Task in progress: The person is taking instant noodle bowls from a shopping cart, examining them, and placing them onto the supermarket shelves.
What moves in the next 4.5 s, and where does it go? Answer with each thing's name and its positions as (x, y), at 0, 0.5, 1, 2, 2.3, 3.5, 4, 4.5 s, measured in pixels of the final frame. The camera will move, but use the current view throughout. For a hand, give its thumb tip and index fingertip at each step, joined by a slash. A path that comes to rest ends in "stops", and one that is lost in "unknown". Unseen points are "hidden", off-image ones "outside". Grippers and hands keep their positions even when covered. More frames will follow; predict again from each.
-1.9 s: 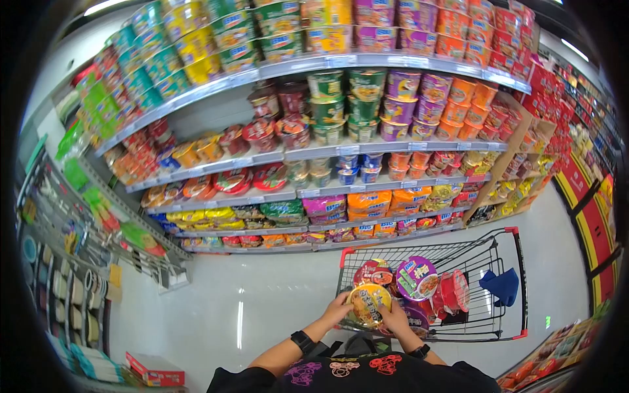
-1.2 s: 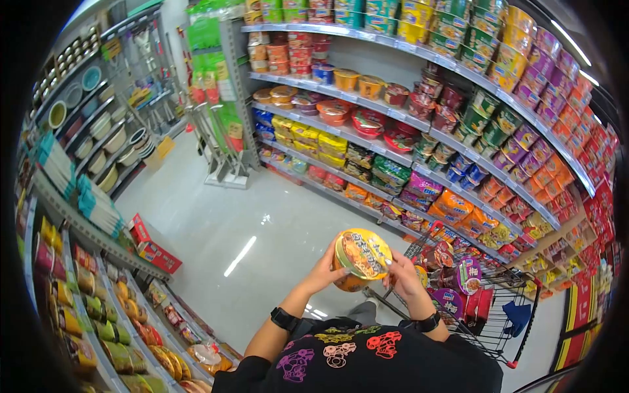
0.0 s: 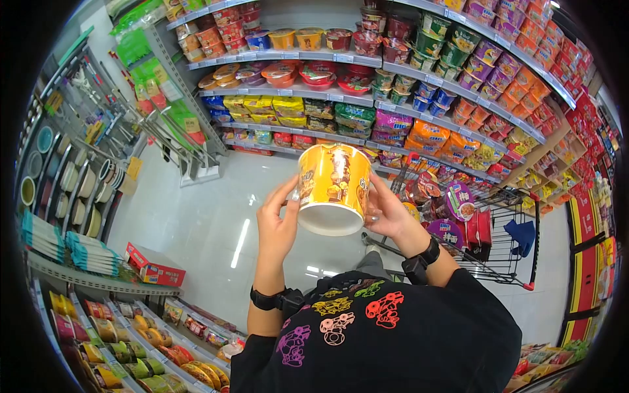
yellow instant noodle bowl: (333, 189) (347, 194) (361, 194) (370, 220) (364, 224) (330, 230) (338, 212) (320, 204)
left hand: (295, 197)/(296, 179) (310, 205)/(309, 176) (320, 199)/(327, 171) (359, 170)/(376, 169) (355, 170)/(371, 174) (297, 185)/(316, 176) (294, 173)/(306, 164) (280, 178)/(290, 165)
right hand: (373, 174)/(350, 181) (378, 176)/(346, 186) (395, 188)/(366, 197) (377, 256)/(364, 229) (367, 257)/(354, 229) (344, 262)/(325, 235) (352, 243)/(334, 217) (336, 241)/(315, 218)

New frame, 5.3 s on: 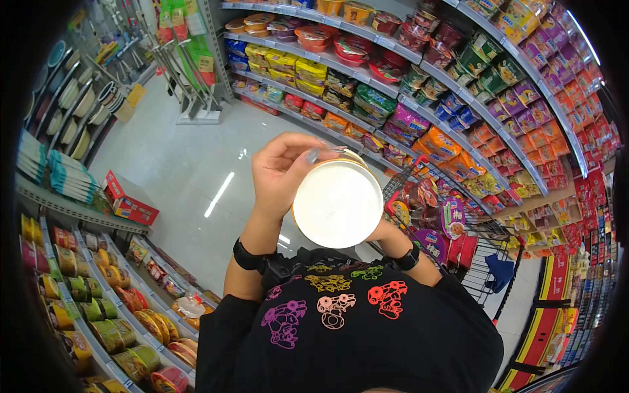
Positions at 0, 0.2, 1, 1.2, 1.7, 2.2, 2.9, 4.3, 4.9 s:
yellow instant noodle bowl: (338, 200) (343, 204) (342, 205) (333, 210) (297, 223) (325, 204) (342, 222) (317, 221) (391, 137)
left hand: (315, 151)/(320, 142) (321, 158)/(328, 149) (305, 150)/(327, 142) (281, 159)/(313, 145) (245, 170)/(280, 163) (283, 150)/(317, 159) (325, 167)/(345, 179) (287, 167)/(316, 175) (398, 125)/(401, 113)

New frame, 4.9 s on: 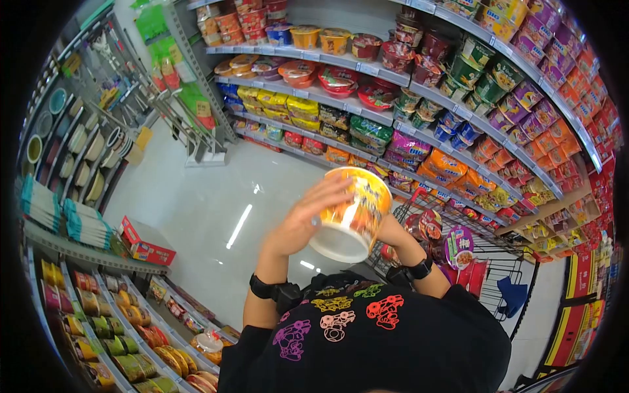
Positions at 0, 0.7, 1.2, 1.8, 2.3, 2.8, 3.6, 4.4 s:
yellow instant noodle bowl: (350, 213) (393, 196) (323, 175) (235, 144) (272, 96) (293, 47) (306, 21) (304, 19)
left hand: (339, 218)/(351, 193) (371, 176)/(381, 180) (295, 155)/(303, 153) (208, 139)/(226, 138) (253, 88)/(263, 92) (274, 41)/(282, 45) (288, 17)/(299, 20) (305, 54)/(312, 45)
right hand: (352, 228)/(350, 199) (422, 183)/(415, 175) (335, 169)/(326, 167) (248, 125)/(237, 132) (280, 82)/(287, 83) (289, 52)/(308, 33) (301, 22)/(317, 9) (308, 71)/(317, 63)

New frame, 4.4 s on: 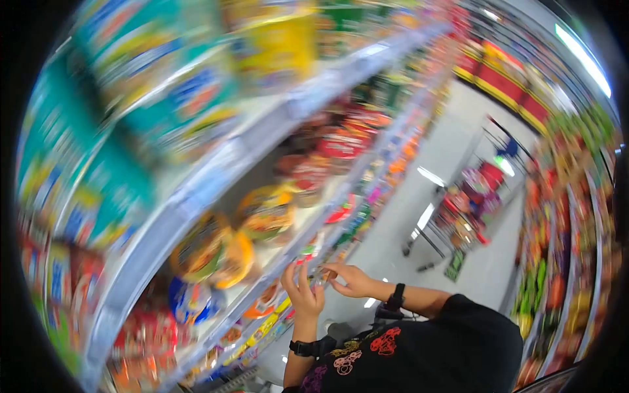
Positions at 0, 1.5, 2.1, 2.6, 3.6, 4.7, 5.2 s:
wide purple noodle bowl with green label: (475, 181) (476, 181) (475, 181) (494, 172) (471, 277) (428, 341) (434, 338)
left hand: (320, 283)/(303, 265) (467, 179)/(468, 183) (469, 175)/(466, 175) (489, 167)/(487, 167) (466, 301)/(448, 286) (419, 377)/(398, 372) (430, 368)/(409, 367)
right hand: (334, 284)/(324, 267) (489, 194)/(485, 199) (485, 185)/(487, 186) (506, 179)/(512, 174) (494, 253)/(478, 248) (444, 340)/(436, 365) (448, 328)/(436, 352)

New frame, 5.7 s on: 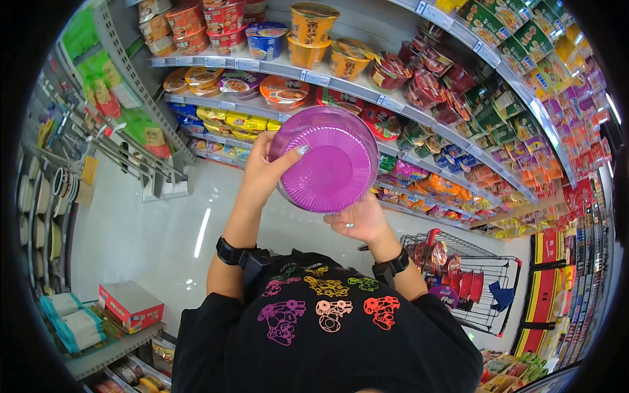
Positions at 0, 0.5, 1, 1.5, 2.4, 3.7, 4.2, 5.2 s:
wide purple noodle bowl with green label: (323, 159) (338, 148) (361, 158) (369, 159) (239, 162) (241, 84) stops
left hand: (298, 151)/(287, 136) (316, 161)/(294, 129) (326, 168)/(312, 130) (336, 174)/(321, 138) (177, 131)/(217, 128) (217, 87)/(224, 86) (222, 82)/(224, 81) (221, 91)/(225, 97)
right hand: (355, 178)/(331, 188) (372, 179)/(379, 156) (392, 184)/(415, 147) (400, 179)/(423, 147) (257, 203)/(249, 208) (255, 89)/(259, 88) (247, 83)/(255, 82) (251, 120)/(257, 117)

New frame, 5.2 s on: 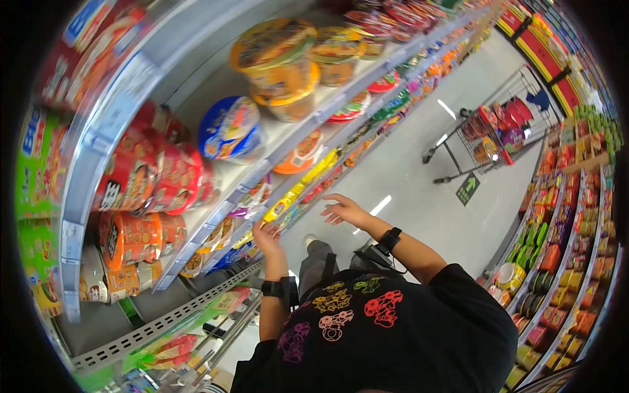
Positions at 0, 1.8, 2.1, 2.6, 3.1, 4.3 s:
dark red instant noodle bowl: hidden (485, 121) (485, 121) (497, 117) (511, 121) (507, 113)
wire shopping cart: (496, 128) (496, 128) (496, 128) (496, 128) (509, 118) (519, 110)
left hand: (256, 223)/(262, 219) (487, 125)/(478, 121) (495, 118)/(485, 121) (497, 121)/(491, 123) (516, 150)/(506, 152) (496, 120)/(493, 122)
right hand: (329, 208)/(323, 198) (506, 132)/(502, 132) (504, 126)/(498, 128) (506, 122)/(500, 121) (525, 158)/(522, 151) (504, 111)/(498, 117)

